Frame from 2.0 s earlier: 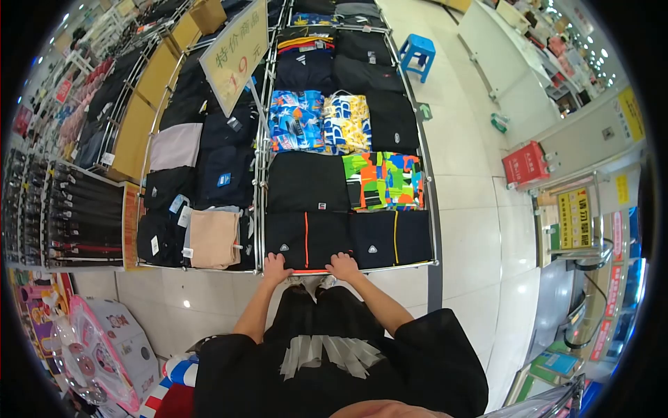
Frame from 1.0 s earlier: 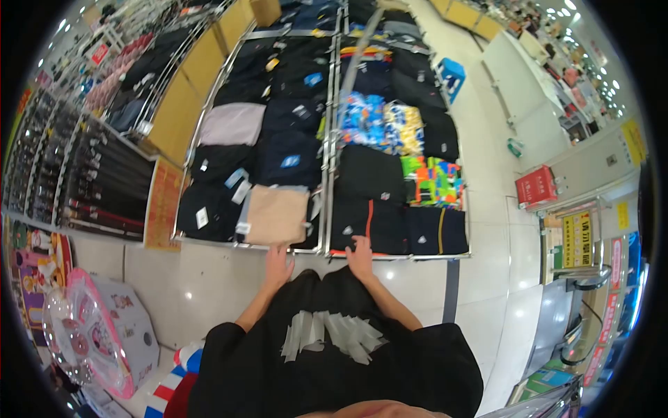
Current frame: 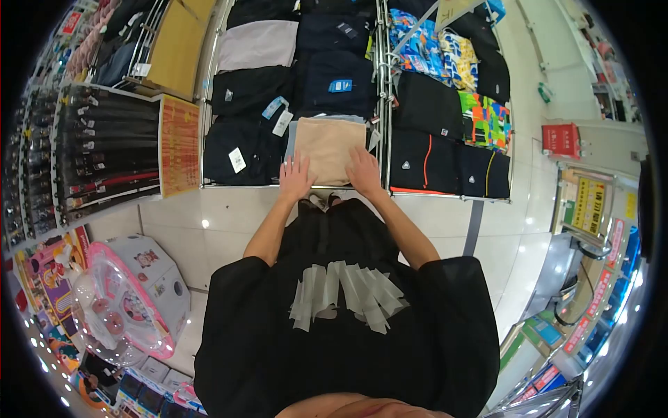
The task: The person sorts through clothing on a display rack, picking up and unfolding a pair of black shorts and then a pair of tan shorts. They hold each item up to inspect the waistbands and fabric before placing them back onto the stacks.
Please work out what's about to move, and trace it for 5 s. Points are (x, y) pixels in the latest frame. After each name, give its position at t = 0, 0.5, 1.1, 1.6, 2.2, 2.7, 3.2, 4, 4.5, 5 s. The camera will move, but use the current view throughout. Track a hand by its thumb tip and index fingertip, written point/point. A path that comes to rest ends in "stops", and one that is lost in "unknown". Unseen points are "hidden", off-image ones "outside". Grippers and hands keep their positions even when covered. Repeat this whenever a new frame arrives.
tan shorts: (330, 149) (330, 149) (328, 148) (315, 146) (286, 156) (280, 156) (271, 165) (213, 173) (206, 159) (202, 170)
left hand: (315, 178)/(307, 155) (336, 159)/(331, 147) (335, 150)/(335, 153) (272, 140)/(275, 138) (216, 162)/(212, 151) (262, 166)/(262, 154) (238, 220)/(246, 214) (220, 183)/(231, 165) (181, 142)/(186, 122) (188, 202)/(146, 180)
right hand: (349, 168)/(352, 150) (360, 160)/(368, 150) (354, 158)/(364, 149) (351, 159)/(362, 154) (350, 159)/(360, 157) (339, 163)/(354, 160) (333, 164)/(346, 157) (228, 196)/(248, 177) (233, 163)/(253, 137) (250, 213)/(291, 190)

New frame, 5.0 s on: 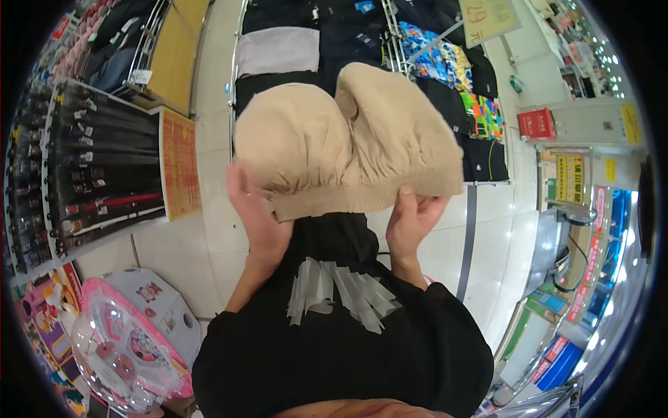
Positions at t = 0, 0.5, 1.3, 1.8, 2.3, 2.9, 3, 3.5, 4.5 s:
tan shorts: (348, 146) (330, 158) (323, 94) (318, 45) (301, 81) (305, 93) (302, 140) (309, 210) (328, 142)
left hand: (295, 191)/(246, 162) (343, 203)/(339, 178) unknown
right hand: (403, 187)/(440, 163) (358, 196)/(378, 166) unknown

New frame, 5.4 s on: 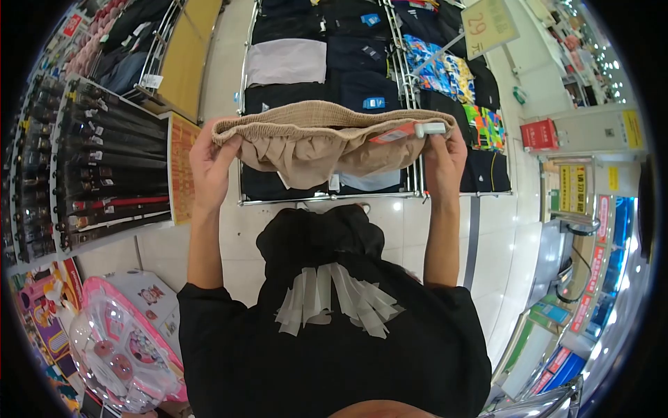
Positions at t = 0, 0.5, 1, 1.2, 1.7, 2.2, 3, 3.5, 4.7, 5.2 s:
tan shorts: (332, 144) (316, 146) (288, 152) (280, 159) (288, 184) (300, 202) (297, 206) (318, 247) (463, 150) (472, 120)
left hand: (235, 135)/(238, 120) (263, 122)/(271, 106) (245, 116)/(255, 100) (247, 129)/(245, 103) (277, 182)/(299, 161) (289, 217)/(292, 204) (288, 241)/(281, 218) (277, 317)/(246, 309) (452, 158)/(429, 157) (411, 135)/(395, 122)
right hand: (431, 129)/(428, 115) (394, 145)/(405, 112) (324, 157)/(319, 136) (311, 161)/(305, 147) (307, 195)/(302, 183) (314, 219)/(309, 205) (304, 235)/(306, 220) (303, 314)/(302, 311) (482, 163)/(472, 125) (496, 94)/(495, 87)

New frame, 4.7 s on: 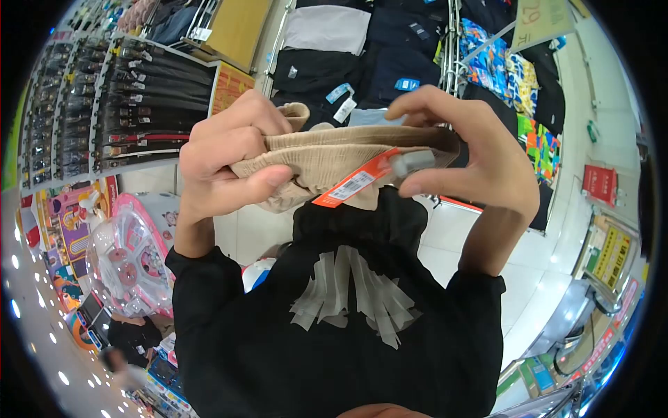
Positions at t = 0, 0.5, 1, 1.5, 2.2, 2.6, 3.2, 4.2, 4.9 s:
tan shorts: (339, 162) (416, 118) (386, 108) (358, 96) (372, 99) (365, 152) (355, 106) (356, 117) (359, 123)
left hand: (289, 172)/(253, 165) (295, 130)/(276, 115) (257, 102)/(247, 90) (230, 90)/(200, 48) (278, 97)/(256, 77) (287, 199)/(282, 174) (308, 59)/(299, 55) (329, 164)/(326, 162) (331, 179)/(315, 165)
right hand: (399, 187)/(396, 125) (482, 85)/(486, 74) (466, 65)/(468, 53) (468, 61)/(467, 41) (479, 40)/(479, 29) (479, 121)/(476, 105) (405, 59)/(410, 54) (390, 169)/(395, 170) (402, 174)/(409, 164)

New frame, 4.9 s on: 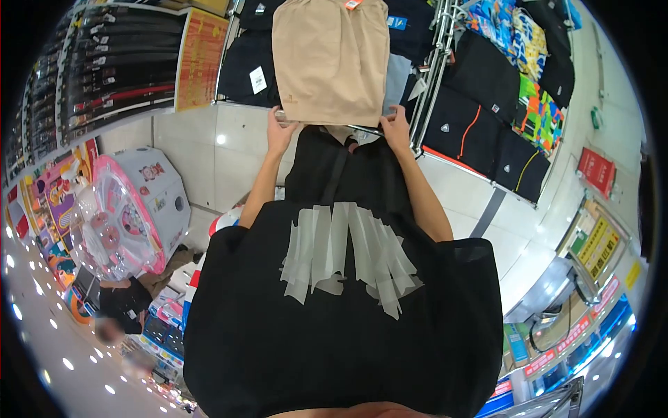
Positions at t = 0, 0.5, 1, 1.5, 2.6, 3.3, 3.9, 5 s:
left hand: (297, 122)/(280, 107) (287, 110)/(282, 96) (281, 101)/(273, 106) (275, 102)/(267, 104) (278, 102)/(272, 102) (269, 74)/(269, 63) (296, 79)/(284, 81) (291, 93)/(291, 89)
right hand: (379, 118)/(388, 108) (372, 118)/(374, 110) (373, 112)/(378, 111) (379, 112)/(379, 110) (391, 103)/(391, 100) (419, 55)/(417, 49) (431, 40)/(427, 36) (425, 67)/(420, 65)

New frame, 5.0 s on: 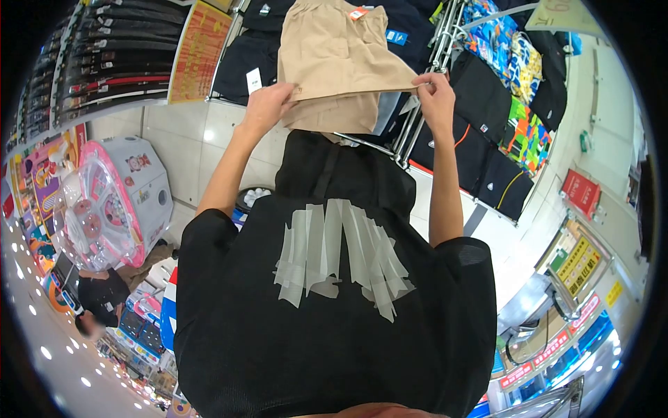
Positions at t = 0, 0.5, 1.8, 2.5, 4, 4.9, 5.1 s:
left hand: (289, 98)/(290, 95) (290, 101)/(287, 104) (274, 81)/(281, 75) (285, 74)/(287, 73) (275, 76)/(284, 73) (273, 53)/(278, 46) (282, 81)/(281, 67)
right hand: (422, 85)/(418, 84) (418, 97)/(415, 93) (412, 83)/(405, 79) (403, 83)/(400, 80) (403, 98)/(401, 94) (418, 73)/(411, 67) (410, 86)/(403, 82)

